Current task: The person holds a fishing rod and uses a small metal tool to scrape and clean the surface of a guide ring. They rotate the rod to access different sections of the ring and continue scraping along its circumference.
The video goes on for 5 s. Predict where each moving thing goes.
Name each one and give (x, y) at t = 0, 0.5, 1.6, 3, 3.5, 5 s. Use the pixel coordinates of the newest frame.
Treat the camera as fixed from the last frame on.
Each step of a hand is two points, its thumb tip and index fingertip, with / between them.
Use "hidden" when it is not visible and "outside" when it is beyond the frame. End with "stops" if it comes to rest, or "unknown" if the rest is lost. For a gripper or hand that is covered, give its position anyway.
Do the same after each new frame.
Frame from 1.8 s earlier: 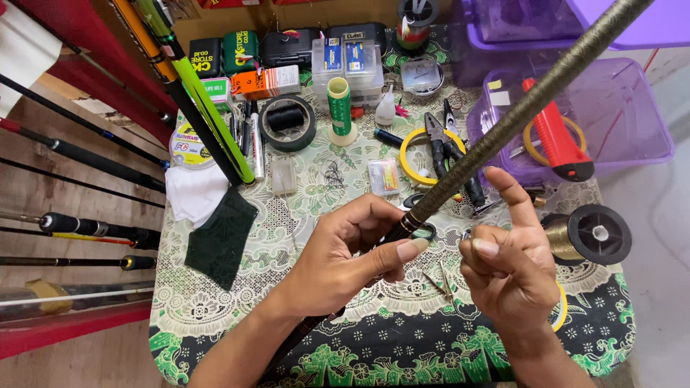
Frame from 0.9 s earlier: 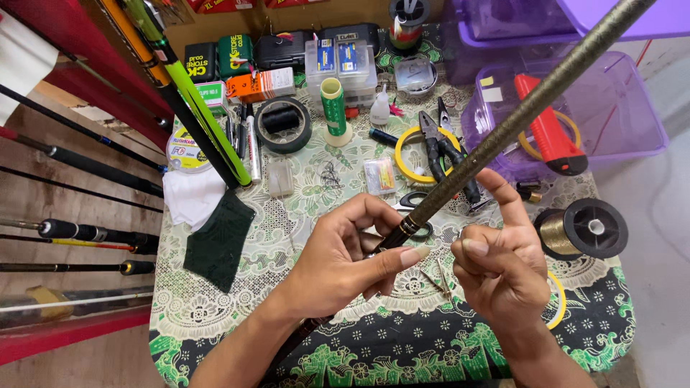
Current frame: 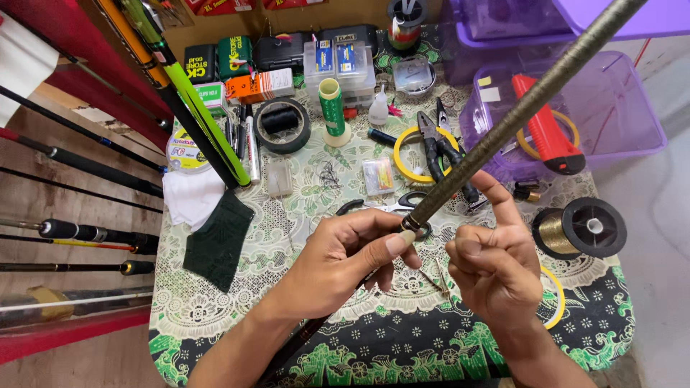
olive-wrapped fishing rod: (455, 179) (455, 175) (452, 176) (477, 199) (468, 197) (355, 264)
left hand: (405, 239)/(415, 241) (417, 252)/(396, 237) (413, 247)/(399, 225) (426, 260)/(439, 261) (425, 245)/(434, 273) (325, 335)/(344, 344)
right hand: (468, 247)/(473, 175) (469, 245)/(474, 174) (476, 253)/(479, 178) (474, 258)/(471, 183) (459, 260)/(457, 184) unknown

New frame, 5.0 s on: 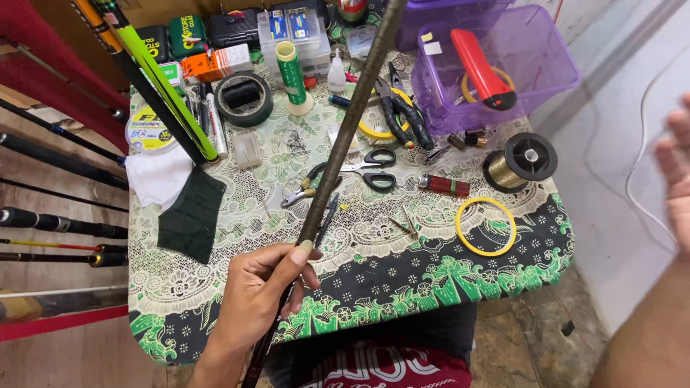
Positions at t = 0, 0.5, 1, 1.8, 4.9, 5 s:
olive-wrapped fishing rod: (326, 189) (318, 196) (347, 205) (378, 195) (309, 180) (319, 175)
left hand: (306, 251)/(324, 264) (298, 254)/(316, 264) (323, 259)/(326, 288) (314, 292)/(315, 318) (299, 201)/(325, 221) (312, 194)/(335, 211)

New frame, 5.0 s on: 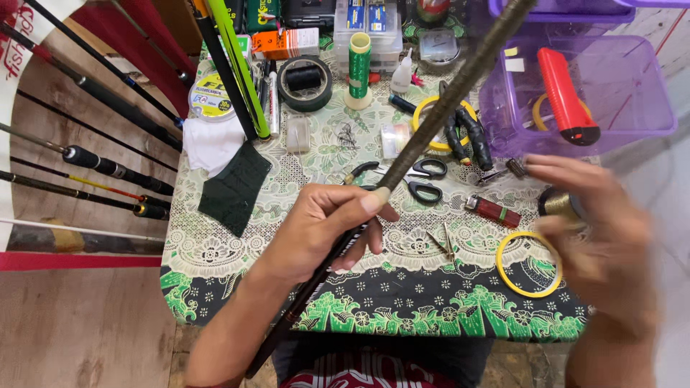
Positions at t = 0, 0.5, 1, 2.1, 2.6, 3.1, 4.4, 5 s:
olive-wrapped fishing rod: (389, 181) (393, 164) (388, 159) (396, 156) (401, 157) (399, 158) (401, 159) (405, 162)
left hand: (379, 201)/(396, 222) (384, 180)/(398, 202) (375, 180)/(391, 199) (364, 177)/(385, 203) (381, 207)/(369, 191) (372, 195)/(380, 201) (376, 197)/(380, 200) (385, 212)/(377, 195)
right hand: (536, 216)/(535, 170) (430, 194)/(396, 178) (423, 200)/(412, 200) (421, 213)/(415, 212) (423, 209)/(419, 209) (422, 209)/(420, 204) (427, 208)/(429, 206) (426, 207)/(428, 207)

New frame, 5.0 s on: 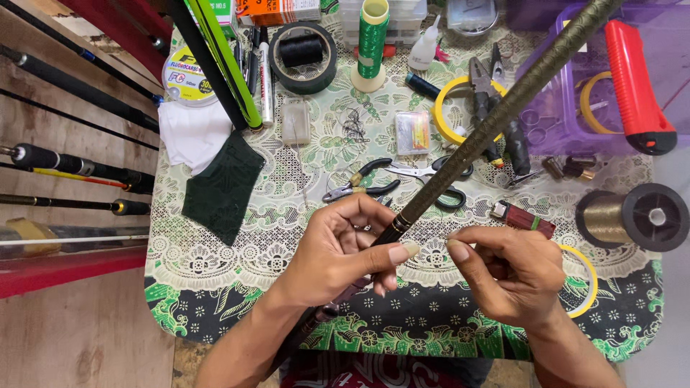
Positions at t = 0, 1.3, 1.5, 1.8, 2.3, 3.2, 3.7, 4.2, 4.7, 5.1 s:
left hand: (405, 255)/(394, 227) (407, 254)/(397, 242) (407, 254)/(396, 237) (401, 259)/(389, 234) (402, 256)/(388, 231) (397, 253)/(394, 234) (404, 256)/(396, 239) (410, 263)/(387, 237) (406, 261)/(385, 237) (400, 249)/(397, 250)
right hand: (456, 243)/(457, 241) (464, 257)/(464, 255) (464, 256)/(463, 253) (454, 250)/(454, 245) (463, 255)/(462, 250) (456, 252)/(455, 248) (469, 256)/(459, 251) (469, 256)/(465, 253) stops

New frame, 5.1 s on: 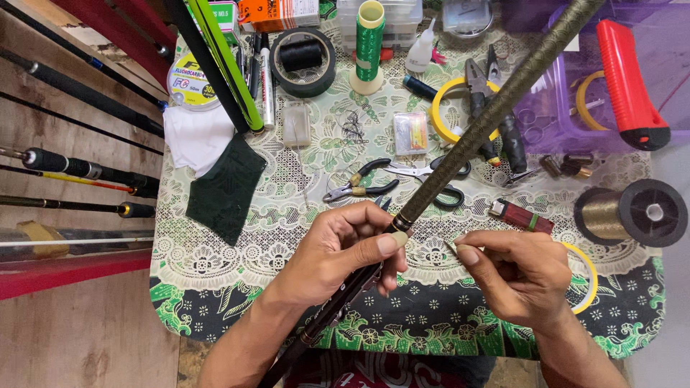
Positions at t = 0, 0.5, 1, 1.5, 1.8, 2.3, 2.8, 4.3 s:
olive-wrapped fishing rod: (431, 188) (430, 189) (439, 190) (452, 191) (441, 190) (449, 192) (458, 192) (444, 193)
left hand: (395, 243)/(392, 244) (412, 253)/(400, 221) (407, 253)/(402, 241) (407, 247)/(415, 255) (408, 254)/(404, 232) (407, 256)/(406, 234) (406, 250)/(410, 243) (407, 258)/(400, 238)

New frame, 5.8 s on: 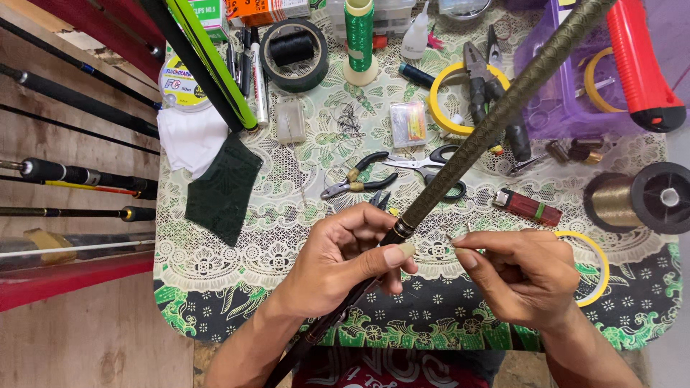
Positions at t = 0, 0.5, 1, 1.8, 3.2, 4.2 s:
olive-wrapped fishing rod: (437, 189) (429, 189) (440, 190) (441, 191) (450, 193) (456, 198)
left hand: (400, 255)/(397, 242) (403, 255)/(391, 230) (400, 253)/(401, 247) (412, 261)/(404, 230) (402, 252)/(410, 248) (405, 253)/(424, 259)

